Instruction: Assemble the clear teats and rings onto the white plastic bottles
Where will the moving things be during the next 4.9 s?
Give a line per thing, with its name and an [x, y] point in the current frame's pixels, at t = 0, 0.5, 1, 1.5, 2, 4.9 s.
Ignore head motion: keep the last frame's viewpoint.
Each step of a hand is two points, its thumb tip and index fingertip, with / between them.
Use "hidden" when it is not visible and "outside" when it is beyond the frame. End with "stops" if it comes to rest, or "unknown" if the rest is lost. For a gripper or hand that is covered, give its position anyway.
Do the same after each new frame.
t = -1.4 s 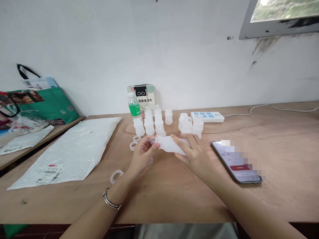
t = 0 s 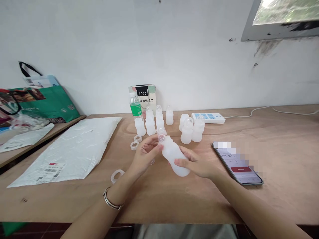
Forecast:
white plastic bottle: [176, 158] [178, 167] [187, 150] [189, 149] [182, 154] hidden
ring with clear teat: [163, 140] [162, 150] [177, 131] [180, 133] [172, 144] hidden
clear bottle cap: hidden hidden [161, 134] [153, 122] [160, 136] hidden
white plastic bottle: [151, 126] [151, 126] [151, 126] [151, 126] [151, 126] [143, 130]
left hand: [163, 145]/[162, 138] [169, 156]/[173, 150] [152, 128]/[160, 127] [159, 121]/[159, 119] [155, 132]/[159, 131] [143, 122]/[142, 114]
right hand: [171, 161]/[165, 150] [173, 177]/[169, 171] [184, 157]/[179, 155] [182, 155]/[180, 149] [178, 164]/[176, 153] unknown

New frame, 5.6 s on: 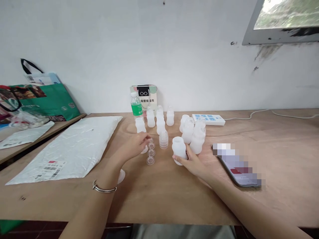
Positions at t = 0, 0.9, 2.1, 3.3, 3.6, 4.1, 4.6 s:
translucent screw ring: [144, 149] [145, 133] [166, 155] [182, 158] [181, 156] [187, 152] [188, 137]
clear teat: [151, 161] [150, 160] [165, 154] [180, 159] [178, 157] [185, 150] [189, 133]
left hand: [151, 140]/[153, 142] [148, 137]/[144, 132] [165, 164]/[172, 151] [171, 156]/[175, 159] [171, 158]/[175, 161] [168, 153]/[170, 145] [180, 151]/[178, 145]
right hand: [174, 155]/[175, 146] [151, 161]/[146, 160] [168, 161]/[173, 150] [184, 164]/[173, 152] [184, 160]/[174, 150] [188, 156]/[186, 146] [186, 139]/[189, 132]

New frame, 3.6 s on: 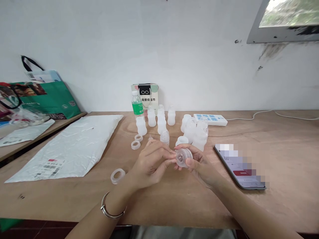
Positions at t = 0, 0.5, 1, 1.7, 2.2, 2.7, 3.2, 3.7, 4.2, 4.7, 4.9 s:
white plastic bottle: [182, 142] [182, 142] [182, 147] [177, 139] [178, 136] [165, 154] [170, 143] [168, 146] stops
translucent screw ring: [184, 157] [190, 153] [190, 137] [191, 141] [196, 138] [194, 135] [183, 127] [180, 132] [176, 132] [177, 134] [178, 135]
clear teat: [180, 158] [188, 151] [191, 133] [193, 136] [198, 134] [196, 131] [186, 124] [182, 129] [179, 128] [181, 130] [182, 131]
left hand: [173, 159]/[177, 162] [170, 153]/[171, 146] [182, 152]/[180, 145] [187, 149]/[186, 141] [188, 145]/[194, 146] [165, 169]/[154, 150] [163, 142]/[171, 148] [171, 157]/[163, 143] [168, 157]/[164, 148] [166, 155]/[166, 149] [171, 159]/[166, 147]
right hand: [186, 161]/[176, 150] [191, 157]/[188, 147] [188, 139]/[191, 132] [194, 142]/[194, 134] [201, 139]/[201, 132] [202, 131]/[195, 130] [186, 127]/[180, 122] [178, 132]/[181, 128] [181, 133]/[178, 127] [180, 136]/[182, 132] [179, 135]/[183, 132]

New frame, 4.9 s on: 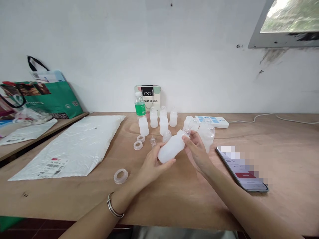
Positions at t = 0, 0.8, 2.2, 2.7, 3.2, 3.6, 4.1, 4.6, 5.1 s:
white plastic bottle: [171, 148] [173, 152] [184, 153] [184, 158] [184, 163] [184, 164] [183, 149] [183, 145] [186, 142]
translucent screw ring: [183, 135] [184, 138] [192, 139] [183, 142] [179, 149] [179, 149] [185, 138] [184, 136] [185, 136]
clear teat: [186, 132] [187, 135] [193, 135] [182, 136] [177, 143] [178, 143] [186, 134] [185, 132] [186, 131]
clear bottle cap: [166, 135] [166, 135] [166, 135] [166, 131] [176, 142] [177, 144] [185, 135] [184, 133] [186, 132]
translucent screw ring: [138, 145] [138, 145] [138, 145] [138, 145] [138, 145] [138, 145] [144, 149] [152, 153] [164, 159]
left hand: [174, 160]/[169, 147] [177, 164]/[170, 156] [165, 144]/[164, 137] [167, 129]/[164, 125] [177, 144]/[178, 132] [178, 147]/[181, 136] [151, 132]/[154, 127] unknown
right hand: [183, 136]/[187, 133] [184, 136]/[180, 132] [189, 135]/[188, 138] [176, 143]/[179, 143] [170, 156]/[179, 141] [169, 154]/[180, 140] [178, 142]/[184, 137] [177, 144]/[191, 131] [168, 160]/[168, 147]

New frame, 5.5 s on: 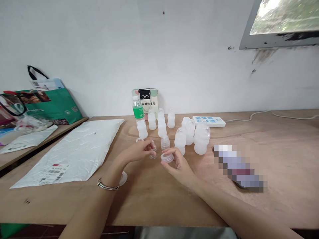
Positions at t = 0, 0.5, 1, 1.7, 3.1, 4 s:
translucent screw ring: [167, 157] [167, 157] [174, 147] [169, 149] [172, 158] [173, 155]
clear teat: [153, 154] [154, 150] [159, 141] [168, 149] [173, 157] [174, 154]
left hand: [157, 152]/[155, 151] [156, 150]/[155, 151] [163, 145]/[166, 138] [172, 160]/[172, 143] [173, 162]/[177, 151] [175, 160]/[180, 149]
right hand: [163, 163]/[165, 156] [165, 162]/[171, 159] [180, 146]/[178, 143] [175, 147]/[171, 146] [170, 155]/[172, 155] [169, 152]/[167, 151]

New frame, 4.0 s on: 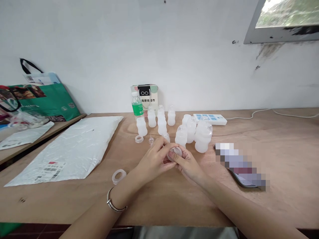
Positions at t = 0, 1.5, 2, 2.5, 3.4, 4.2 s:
translucent screw ring: [174, 154] [172, 156] [165, 161] [178, 144] [182, 144] [176, 134]
clear teat: [174, 153] [171, 155] [165, 163] [180, 140] [187, 140] [180, 130]
white plastic bottle: [142, 126] [142, 126] [149, 135] [158, 145] [170, 151] [166, 145]
left hand: [176, 159]/[181, 148] [167, 152]/[168, 153] unknown
right hand: [170, 151]/[167, 149] [176, 146]/[165, 152] [167, 157]/[163, 155] [180, 150]/[192, 127] [180, 150]/[179, 137] [187, 147]/[185, 132]

